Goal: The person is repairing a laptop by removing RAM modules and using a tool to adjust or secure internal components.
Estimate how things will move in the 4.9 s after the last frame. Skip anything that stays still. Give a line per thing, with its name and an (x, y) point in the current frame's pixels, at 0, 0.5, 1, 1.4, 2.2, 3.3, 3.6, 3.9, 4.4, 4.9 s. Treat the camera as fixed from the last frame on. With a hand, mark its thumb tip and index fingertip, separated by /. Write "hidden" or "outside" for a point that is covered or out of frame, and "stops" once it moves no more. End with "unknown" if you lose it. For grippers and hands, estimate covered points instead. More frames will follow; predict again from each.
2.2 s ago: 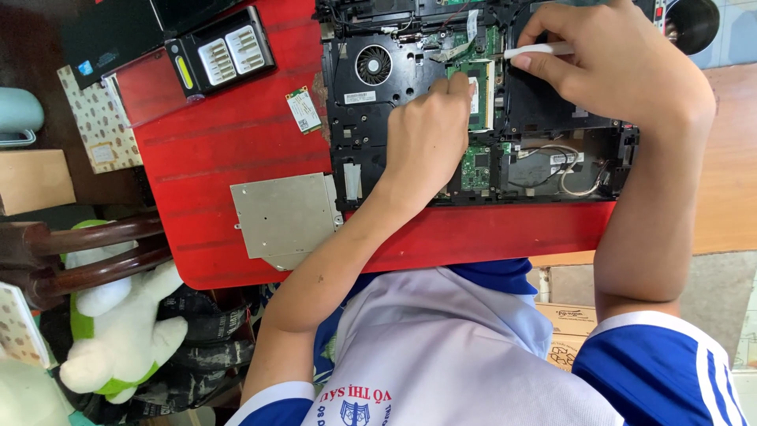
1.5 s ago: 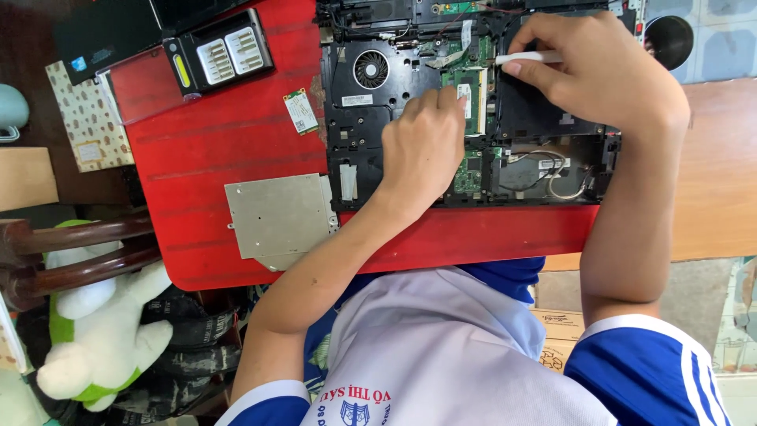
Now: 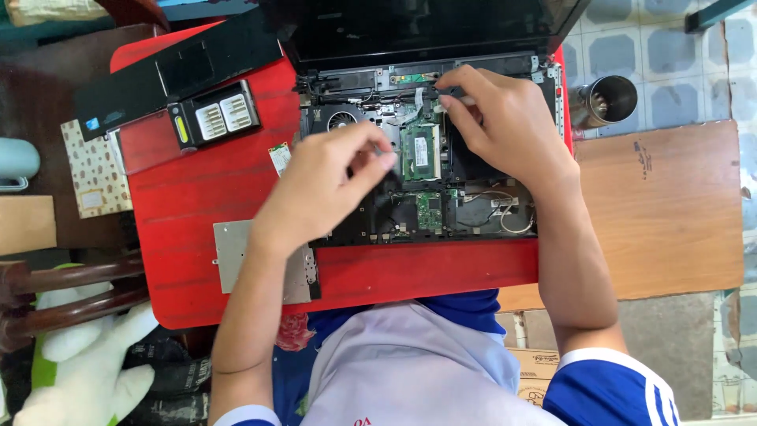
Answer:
left hand: (391, 161)/(390, 160) (358, 139)/(356, 118) (350, 132)/(356, 121) (350, 130)/(356, 121) (351, 131)/(356, 121) (354, 133)/(358, 122) (353, 132)/(357, 122) (352, 132)/(358, 118) (355, 135)/(359, 120) (358, 142)/(357, 116)

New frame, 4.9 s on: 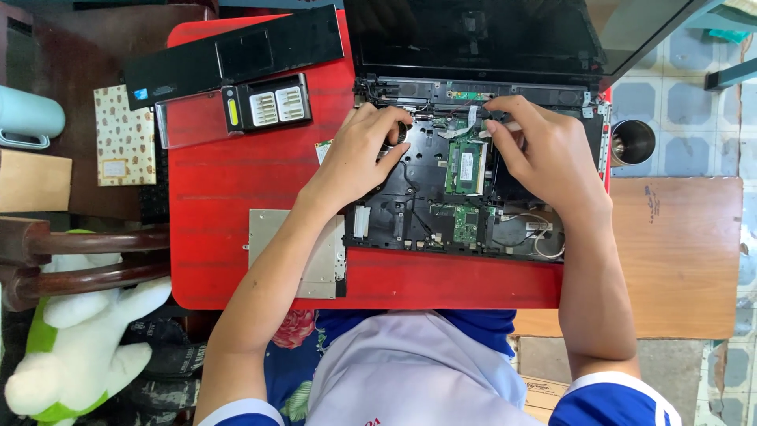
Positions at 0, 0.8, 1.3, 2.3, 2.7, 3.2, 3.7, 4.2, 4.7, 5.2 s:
left hand: (403, 149)/(409, 124) (404, 146)/(408, 123) (404, 149)/(406, 130) (407, 144)/(406, 130) (405, 147)/(405, 129) (405, 151)/(404, 139) stops

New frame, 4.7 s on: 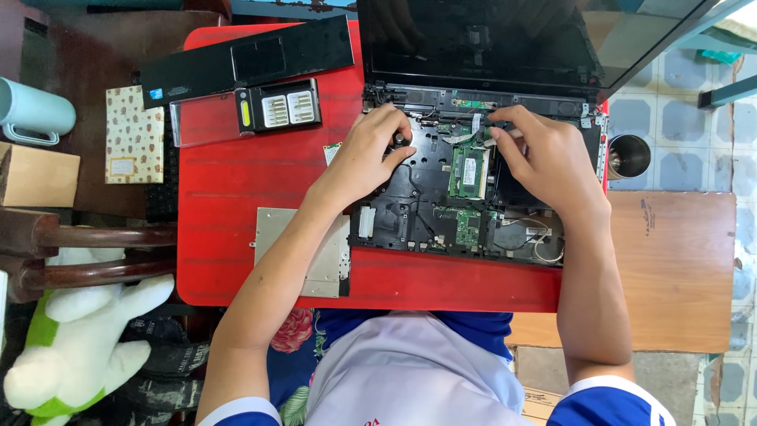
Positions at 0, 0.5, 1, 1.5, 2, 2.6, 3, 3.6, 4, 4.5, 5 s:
right hand: (498, 129)/(491, 119) (498, 130)/(491, 120) (497, 133)/(491, 121) (499, 132)/(491, 120) (497, 132)/(490, 124) (496, 132)/(490, 128) (497, 134)/(491, 129) (495, 134)/(489, 130) (494, 135)/(488, 130) (486, 129)/(476, 128) (447, 118)/(445, 112)

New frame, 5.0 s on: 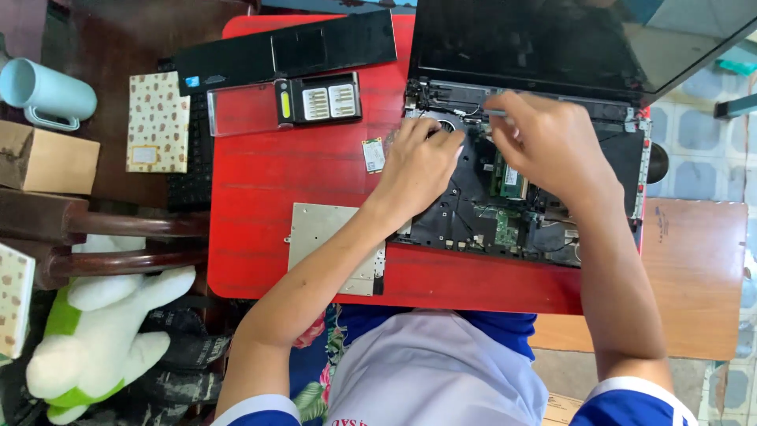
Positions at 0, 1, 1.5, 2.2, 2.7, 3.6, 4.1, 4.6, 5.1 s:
left hand: (456, 149)/(460, 142) (461, 145)/(454, 128) (459, 148)/(448, 126) (463, 154)/(454, 129) (460, 152)/(456, 138) (455, 149)/(451, 139) (452, 141)/(451, 115) (450, 142)/(447, 116) (452, 140)/(455, 120)
right hand: (494, 120)/(492, 114) (488, 130)/(485, 127) (499, 123)/(494, 119) (491, 126)/(486, 125) (487, 128)/(480, 125) (489, 127)/(482, 125) (493, 132)/(486, 121) stops

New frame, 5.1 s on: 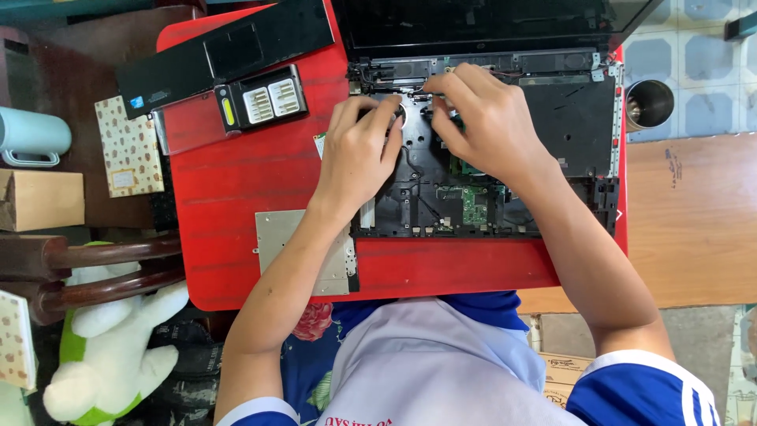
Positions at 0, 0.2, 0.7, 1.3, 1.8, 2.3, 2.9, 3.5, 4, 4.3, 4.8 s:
left hand: (398, 119)/(398, 97) (396, 120)/(393, 96) (405, 129)/(405, 108) (397, 121)/(399, 100) (393, 120)/(404, 105) (394, 123)/(400, 106) (394, 119)/(398, 117) (389, 119)/(387, 87) (394, 129)/(404, 107) (385, 120)/(393, 102) (378, 110)/(388, 102)
right hand: (440, 96)/(432, 89) (429, 106)/(427, 100) (420, 112)/(416, 103) (442, 101)/(431, 97) (420, 124)/(417, 130) (416, 131)/(412, 132) (421, 127)/(419, 129) (413, 130)/(402, 122) (416, 134)/(408, 132) (418, 136)/(409, 135) (420, 145)/(406, 149)

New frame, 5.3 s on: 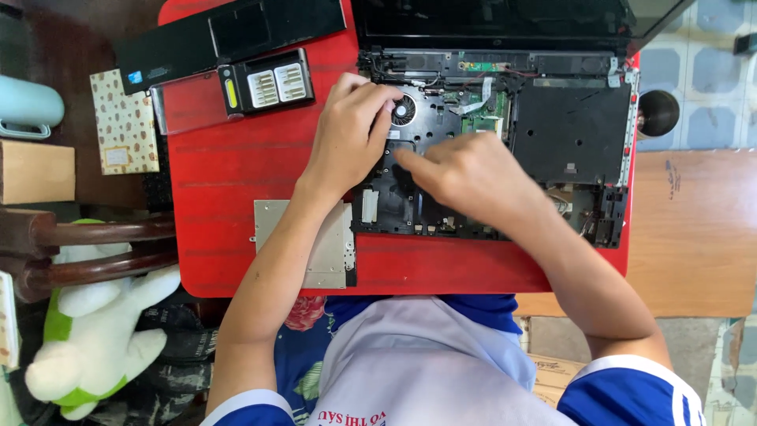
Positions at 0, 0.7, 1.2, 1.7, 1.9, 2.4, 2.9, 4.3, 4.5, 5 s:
left hand: (387, 103)/(398, 97) (390, 99)/(401, 100) (390, 100)/(402, 101) (391, 101)/(399, 100) (390, 100)/(398, 103) (392, 100)/(400, 102) (395, 104)/(404, 102) (401, 112)/(404, 102) stops
right hand: (425, 156)/(412, 161) (410, 157)/(408, 158) (420, 165)/(404, 151) (420, 163)/(394, 143) (411, 165)/(425, 153) (437, 174)/(397, 162) (423, 168)/(402, 161) (419, 174)/(391, 147) (416, 169)/(405, 154) (425, 172)/(397, 159)

